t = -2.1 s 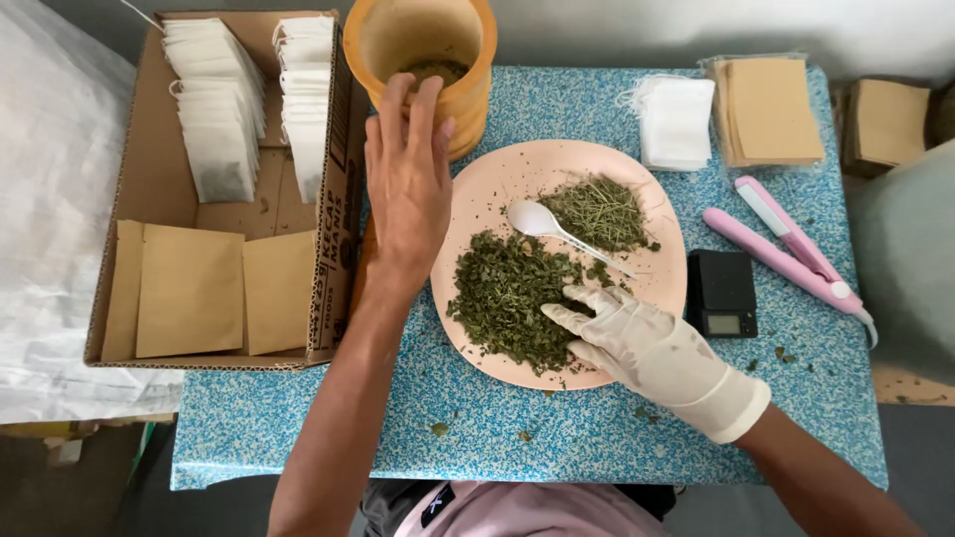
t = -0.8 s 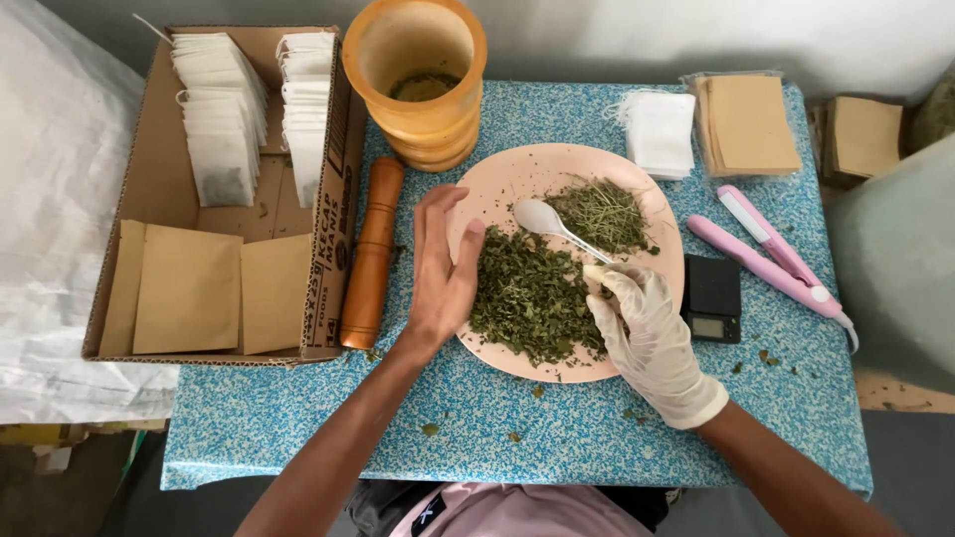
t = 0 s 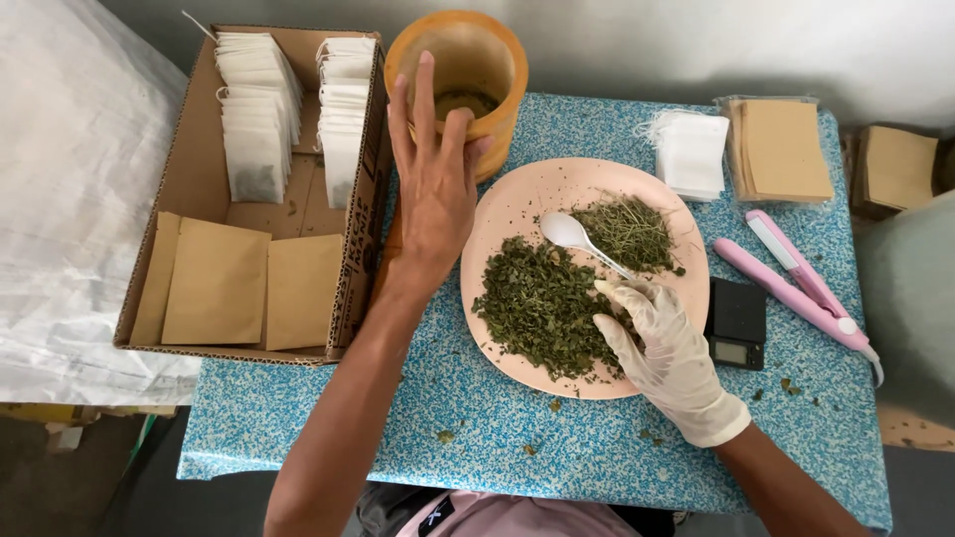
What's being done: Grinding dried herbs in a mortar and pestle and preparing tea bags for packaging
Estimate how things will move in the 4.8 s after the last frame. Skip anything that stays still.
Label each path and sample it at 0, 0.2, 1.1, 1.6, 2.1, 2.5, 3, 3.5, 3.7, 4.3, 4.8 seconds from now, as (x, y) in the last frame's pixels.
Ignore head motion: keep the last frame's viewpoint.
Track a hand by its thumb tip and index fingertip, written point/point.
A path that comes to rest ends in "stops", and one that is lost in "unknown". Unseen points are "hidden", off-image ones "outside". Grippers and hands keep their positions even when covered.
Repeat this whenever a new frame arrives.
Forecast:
wooden mortar: (458, 92) (458, 95) (461, 96) (461, 96) (461, 96) (461, 96) (435, 126) (401, 187) (400, 187) (413, 177) (413, 177)
wooden pestle: (391, 254) (396, 250) (425, 233) (473, 138) outside outside (477, 46) (438, 93) (434, 83) (377, 94) (400, 87)
left hand: (477, 133)/(471, 133) (473, 135)/(467, 126) (444, 241)/(413, 185) (474, 127)/(416, 64) outside (456, 58)/outside (435, 99)/(415, 62) (442, 146)/(405, 104) (446, 148)/(417, 121) (381, 127)/(361, 69) (407, 232)/(386, 147)
right hand: (598, 322)/(608, 286) (597, 322)/(606, 287) (595, 319)/(607, 287) (505, 276)/(522, 214) (488, 144)/(504, 67) (472, 147)/(503, 75) (437, 189)/(454, 130) (470, 239)/(467, 149) (547, 315)/(540, 283) (573, 321)/(557, 288) (579, 230)/(575, 197)

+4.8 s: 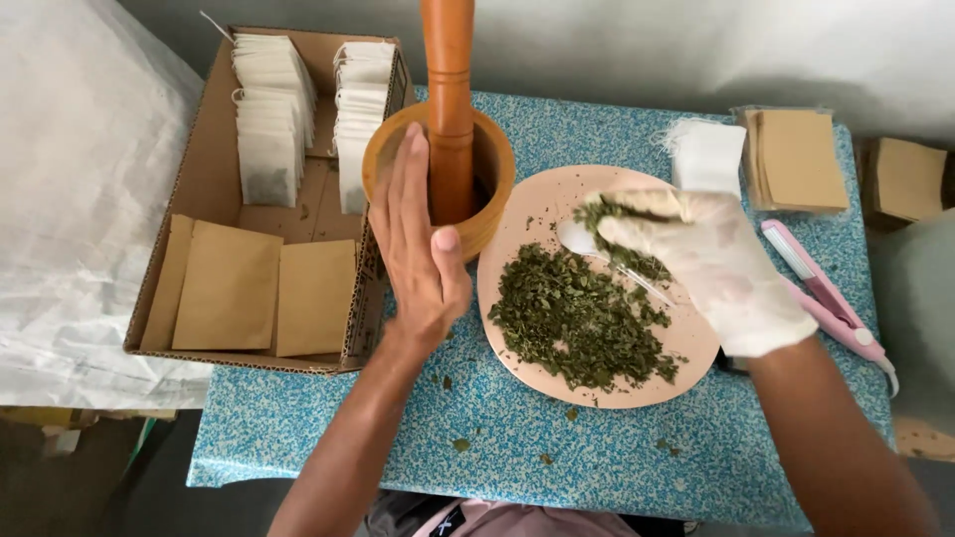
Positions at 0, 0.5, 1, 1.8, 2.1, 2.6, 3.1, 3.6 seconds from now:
left hand: (442, 234)/(421, 147) (457, 238)/(429, 155) (466, 226)/(443, 152) (455, 219)/(436, 139) (456, 219)/(420, 142) (459, 230)/(418, 140) (459, 222)/(415, 137) (458, 217)/(418, 142)
right hand: (609, 235)/(602, 201) (452, 156)/(445, 120) (548, 282)/(530, 245) (605, 267)/(600, 238) (528, 167)/(523, 125) (558, 235)/(547, 212) (585, 329)/(580, 289) (623, 301)/(617, 264)

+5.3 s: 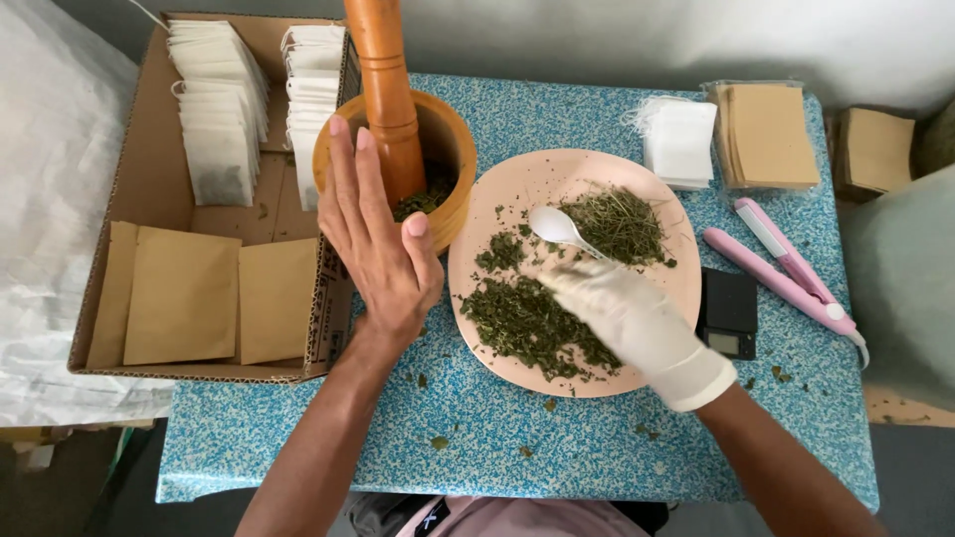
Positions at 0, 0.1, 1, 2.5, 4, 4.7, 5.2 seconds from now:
left hand: (412, 220)/(365, 142) (412, 220)/(366, 143) (412, 224)/(365, 147) (417, 222)/(373, 145) (406, 240)/(361, 152) (415, 233)/(394, 145) (418, 233)/(389, 146)
right hand: (599, 258)/(560, 251) (571, 280)/(554, 253) (454, 166)/(442, 135) (616, 355)/(610, 309) (430, 145)/(418, 106) (536, 329)/(521, 282) (561, 274)/(558, 244)

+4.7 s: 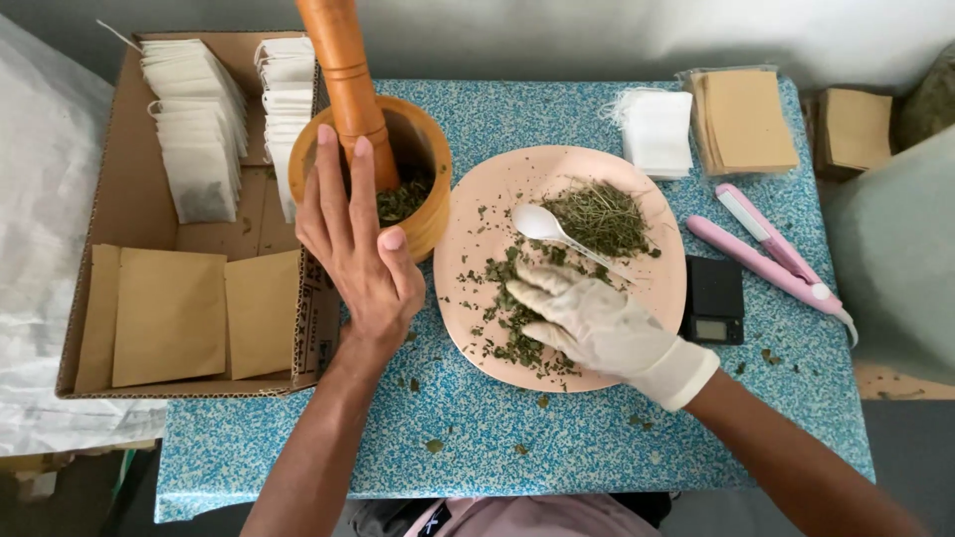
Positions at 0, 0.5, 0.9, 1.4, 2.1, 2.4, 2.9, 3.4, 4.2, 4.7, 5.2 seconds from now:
dried green herb leaves: (534, 310) (536, 311) (536, 314) (531, 324) (541, 326) stops
left hand: (390, 236)/(364, 150) (392, 235)/(359, 151) (392, 234)/(359, 151) (389, 233)/(357, 149) (390, 232)/(355, 150) (391, 232)/(356, 151) (390, 231)/(354, 150) (389, 234)/(353, 151) (385, 235)/(327, 160) stops
right hand: (524, 325)/(507, 279) (546, 269)/(542, 239) (521, 285)/(510, 242) (501, 347)/(486, 303) (578, 368)/(576, 299) (587, 346)/(540, 321) (585, 326)/(563, 301) (524, 195)/(507, 178) (560, 316)/(543, 304) (575, 312)/(562, 310) (602, 261)/(588, 238)

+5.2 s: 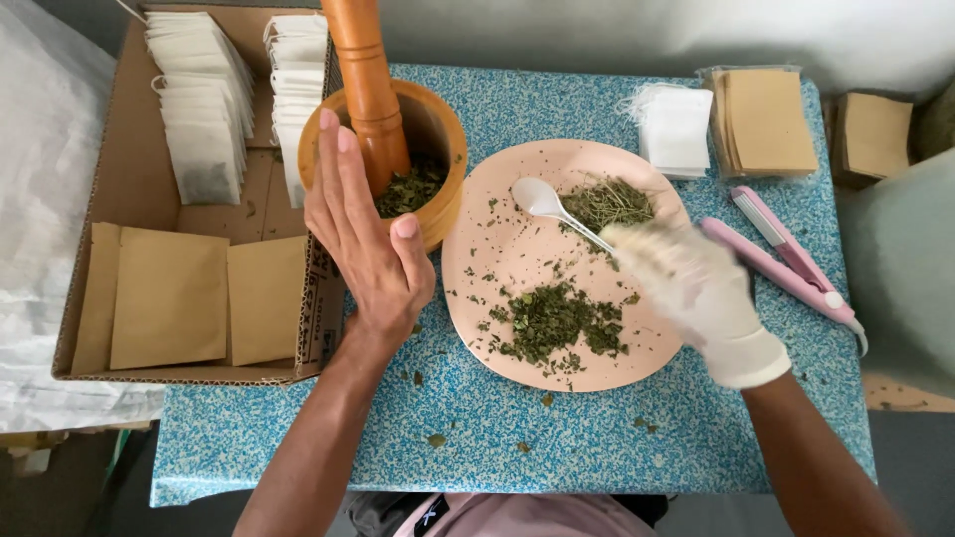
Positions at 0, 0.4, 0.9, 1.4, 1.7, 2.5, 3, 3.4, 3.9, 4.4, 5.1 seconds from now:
right hand: (616, 257)/(602, 233) (576, 326)/(551, 294) (572, 260)/(574, 243) (413, 165)/(398, 137) (504, 269)/(503, 249) (531, 384)/(498, 345) (589, 343)/(575, 296) (592, 330)/(571, 297) (567, 347)/(518, 321) (568, 315)/(559, 291) (384, 172)/(355, 143)

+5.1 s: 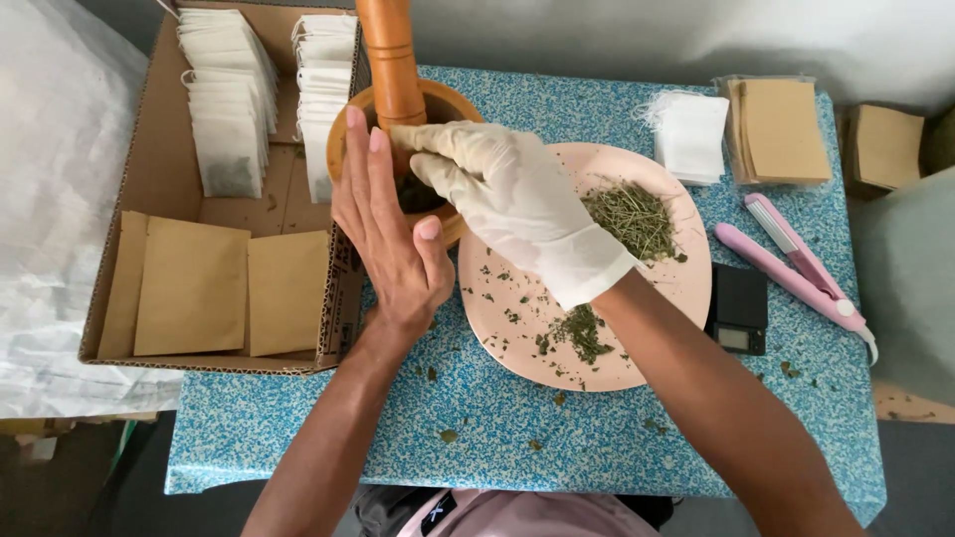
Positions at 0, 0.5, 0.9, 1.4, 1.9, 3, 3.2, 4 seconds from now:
pink plate: (583, 267) (583, 267) (583, 267) (583, 267) (583, 267) (583, 267) (585, 266) (609, 267)
left hand: (427, 223)/(378, 138) (429, 223)/(381, 140) (432, 220)/(384, 139) (433, 220)/(387, 137) (433, 218)/(386, 136) (542, 294)/(556, 244) (535, 282)/(550, 240) (504, 213)/(504, 175)
right hand: (415, 168)/(388, 139) (571, 268)/(560, 255) (549, 373)/(522, 337) (625, 365)/(549, 351) (627, 337)/(574, 323) (693, 225)/(707, 210) (695, 223)/(705, 214) (713, 219)/(710, 221)

